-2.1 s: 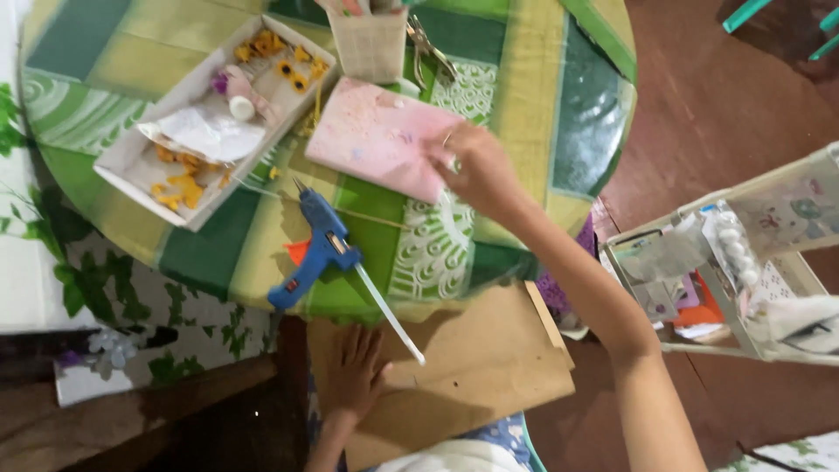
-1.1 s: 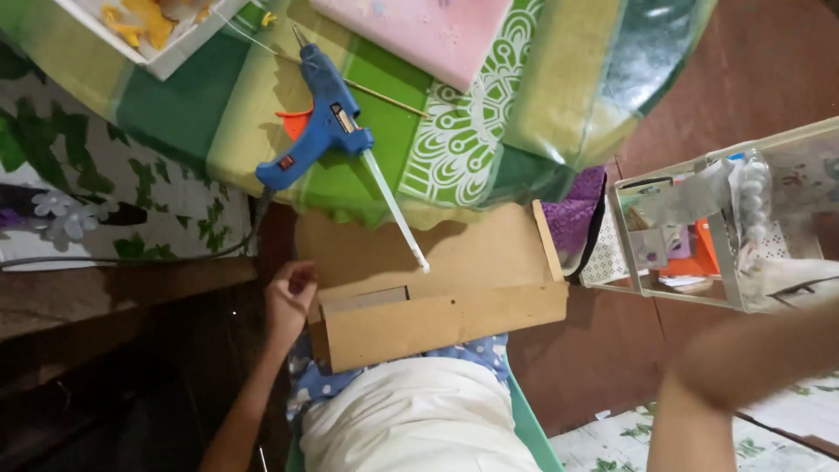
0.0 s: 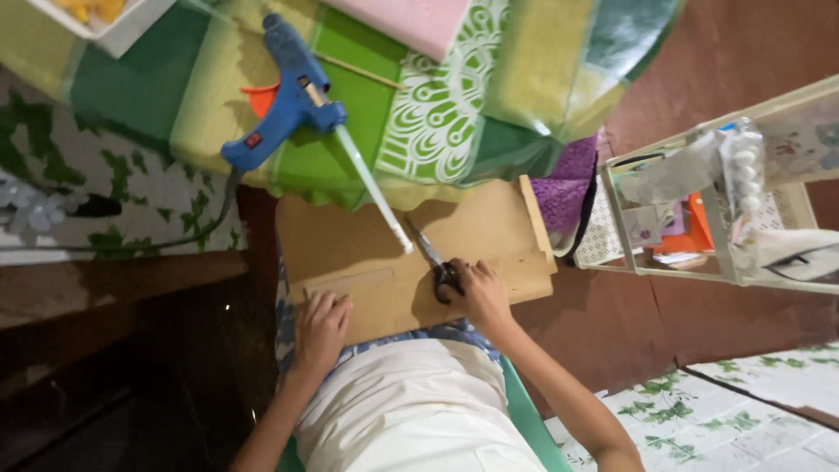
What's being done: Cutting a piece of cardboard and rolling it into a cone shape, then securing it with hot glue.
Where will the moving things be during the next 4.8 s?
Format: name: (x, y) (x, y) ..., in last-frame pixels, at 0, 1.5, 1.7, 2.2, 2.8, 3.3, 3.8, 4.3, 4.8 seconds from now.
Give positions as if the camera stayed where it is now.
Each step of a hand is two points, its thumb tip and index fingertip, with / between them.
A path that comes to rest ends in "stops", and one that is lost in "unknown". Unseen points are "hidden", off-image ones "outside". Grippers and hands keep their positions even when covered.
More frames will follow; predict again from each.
black-handled scissors: (439, 269) (416, 293) (415, 292) (413, 293) (409, 290) (405, 278) (400, 264) (400, 252) (439, 212)
large brown cardboard envelope: (413, 262) (421, 263) (421, 261) (419, 254) (416, 256) (415, 255) (416, 256) (414, 258) (391, 254)
left hand: (350, 303)/(346, 304) (342, 284)/(338, 283) (357, 280)/(371, 280) (360, 259)/(372, 262) (361, 259)/(373, 265) (364, 260)/(377, 262) (365, 265)/(379, 266) (363, 265)/(377, 274) (327, 228)/(328, 231)
right hand: (444, 289)/(453, 259) (419, 300)/(416, 310) (413, 307)/(410, 309) (413, 299)/(408, 303) (404, 302)/(403, 301) (398, 291)/(401, 288) (390, 271)/(396, 276) (390, 256)/(399, 268) (451, 210)/(441, 203)

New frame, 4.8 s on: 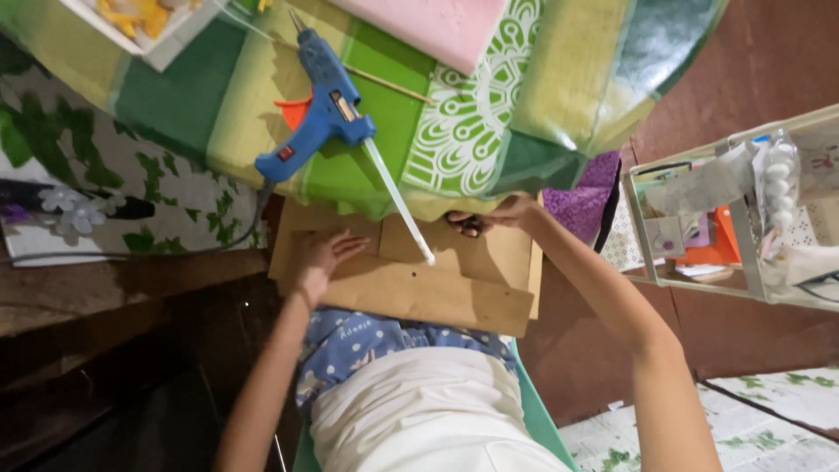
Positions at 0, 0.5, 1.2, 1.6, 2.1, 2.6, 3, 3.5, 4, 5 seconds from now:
black-handled scissors: (459, 222) (459, 216) (454, 218) (408, 219) (388, 223) (386, 224) (389, 220) (392, 219) (382, 223) (396, 287)
large brown cardboard envelope: (409, 262) (418, 268) (421, 274) (421, 274) (420, 275) (417, 268) (423, 265) (424, 267) (429, 263) (429, 263)
small brown cardboard rectangle: hidden hidden hidden hidden hidden hidden hidden (357, 258) (299, 244) (280, 228)
left hand: (347, 233)/(347, 236) (373, 246)/(359, 258) (380, 254)/(380, 268) (381, 265)/(382, 282) (390, 264)/(394, 281) (389, 266)/(384, 270) (375, 276)/(369, 267) (381, 274)/(374, 265) (348, 288)/(331, 286) (299, 236)/(285, 231)
right hand: (472, 221)/(461, 213) (465, 171)/(458, 174) (503, 231)/(486, 236) (507, 268)/(486, 275) (425, 199)/(409, 217) (414, 191)/(399, 213) (409, 226)/(399, 219) (395, 211)/(382, 226) (389, 194)/(382, 221) (407, 280)/(382, 294)

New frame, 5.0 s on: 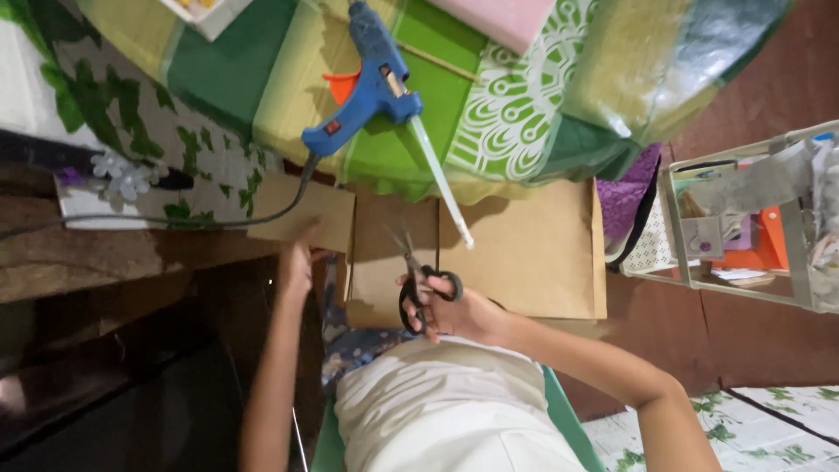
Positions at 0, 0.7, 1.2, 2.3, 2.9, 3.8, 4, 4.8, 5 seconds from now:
black-handled scissors: (418, 279) (347, 294) (349, 294) (345, 282) (344, 276) (345, 274) (345, 273) (345, 257) (346, 259)
small brown cardboard rectangle: (302, 214) (297, 220) (295, 226) (283, 228) stops
left hand: (319, 223)/(306, 217) (316, 234)/(307, 230) (314, 233)/(306, 231) (297, 238)/(293, 233) (299, 239)/(293, 231) (301, 238)/(302, 234) (302, 237)/(306, 236) (301, 231)/(312, 242) (300, 231)/(311, 244)
right hand: (430, 273)/(403, 286) (347, 293)/(331, 311) (344, 304)/(341, 302) (347, 278)/(345, 310) (345, 273)/(332, 293) (342, 283)/(340, 286) (341, 278)/(337, 281) (339, 257)/(338, 265) (332, 259)/(333, 264)

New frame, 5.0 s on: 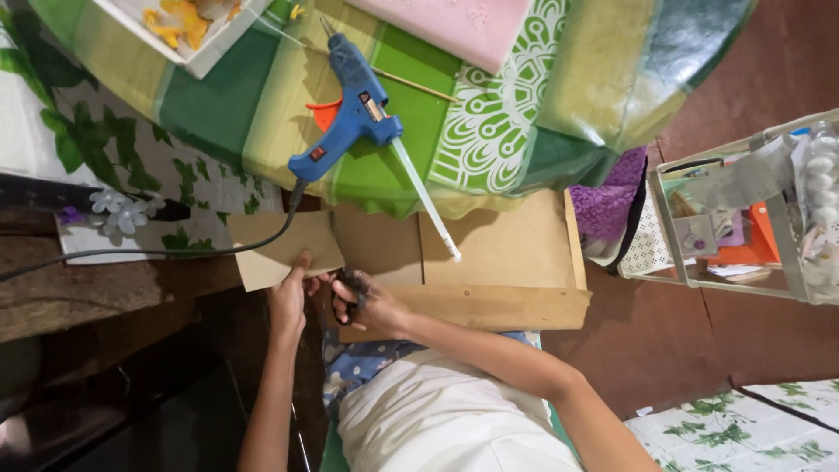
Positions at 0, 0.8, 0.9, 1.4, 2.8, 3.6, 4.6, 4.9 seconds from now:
black-handled scissors: (347, 277) (342, 262) (341, 261) (408, 298) (611, 29) (677, 78) (517, 370) (515, 363)
small brown cardboard rectangle: (285, 248) (284, 252) (283, 255) (280, 274) (440, 307) (418, 272) (433, 259) (433, 255)
left hand: (302, 252)/(313, 264) (305, 253)/(315, 266) (305, 256)/(315, 266) (301, 283)/(302, 291) (431, 326)/(439, 311) (424, 302)/(414, 258) (452, 300)/(433, 259) (457, 296)/(439, 256)
right hand: (334, 278)/(336, 283) (335, 251)/(341, 281) (333, 252)/(341, 281) (432, 327)/(414, 295) (627, 54)/(641, 29) (651, 124)/(649, 108) (512, 417)/(490, 370) (509, 403)/(493, 366)

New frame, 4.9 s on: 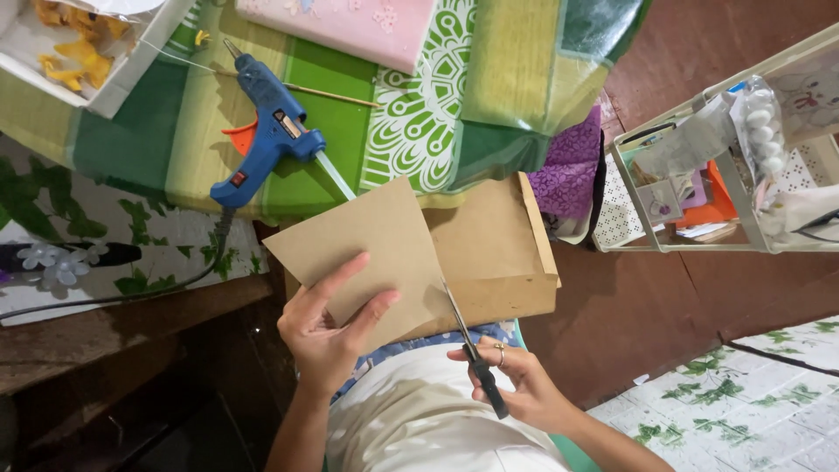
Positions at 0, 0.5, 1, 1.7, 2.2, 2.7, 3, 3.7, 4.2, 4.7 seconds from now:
black-handled scissors: (473, 354) (486, 337) (498, 325) (501, 306) (491, 288) (476, 208) (477, 206) (527, 42) (506, 15) (515, 24)
small brown cardboard rectangle: (364, 262) (400, 269) (425, 271) (432, 262) (418, 242) (406, 177) (405, 172) (382, 225) (397, 248) (392, 249)
thin cardboard strip: hidden hidden hidden hidden hidden (439, 125) (439, 125) (439, 125) (439, 125) (503, 82)
left hand: (396, 299)/(369, 263) (423, 304)/(401, 262) (443, 306)/(422, 261) (455, 296)/(429, 242) (438, 274)/(416, 225) (436, 208)/(404, 155) (426, 194)/(392, 144) (384, 249)/(308, 179) (375, 265)/(376, 233) (372, 262)/(369, 227)
right hand: (470, 395)/(453, 360) (477, 380)/(460, 342) (483, 362)/(478, 344) (481, 337)/(488, 337) (471, 313)/(474, 311) (462, 234)/(459, 232) (461, 219)/(461, 225) (524, 80)/(529, 65) (521, 49)/(515, 31) (487, 133)/(484, 125)

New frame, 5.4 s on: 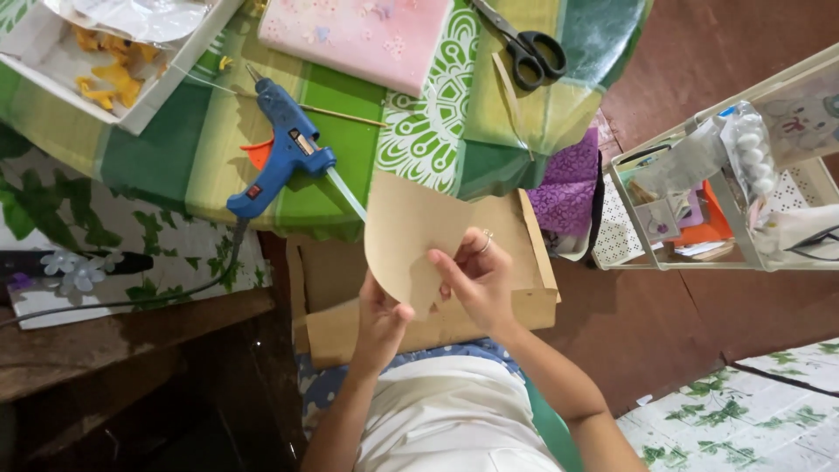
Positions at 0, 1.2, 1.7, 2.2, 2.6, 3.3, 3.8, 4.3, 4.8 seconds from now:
small brown cardboard rectangle: (413, 240) (376, 243) (368, 243) (374, 242) (379, 234) (369, 234) (356, 238) (369, 247) (383, 238)
left hand: (416, 316)/(406, 252) (439, 296)/(411, 238) (405, 259)/(407, 248) (382, 235)/(402, 246) (365, 248)/(418, 235) (436, 259)/(419, 241) (403, 233)/(413, 264) (415, 239)/(430, 277) (409, 237)/(420, 243)
right hand: (427, 251)/(445, 257) (425, 295)/(424, 255) (413, 305)/(423, 281) (411, 297)/(420, 294) (414, 317)/(435, 272) (420, 288)/(423, 288) (414, 285)/(418, 291) (420, 284)/(430, 290) (426, 291)/(437, 303)

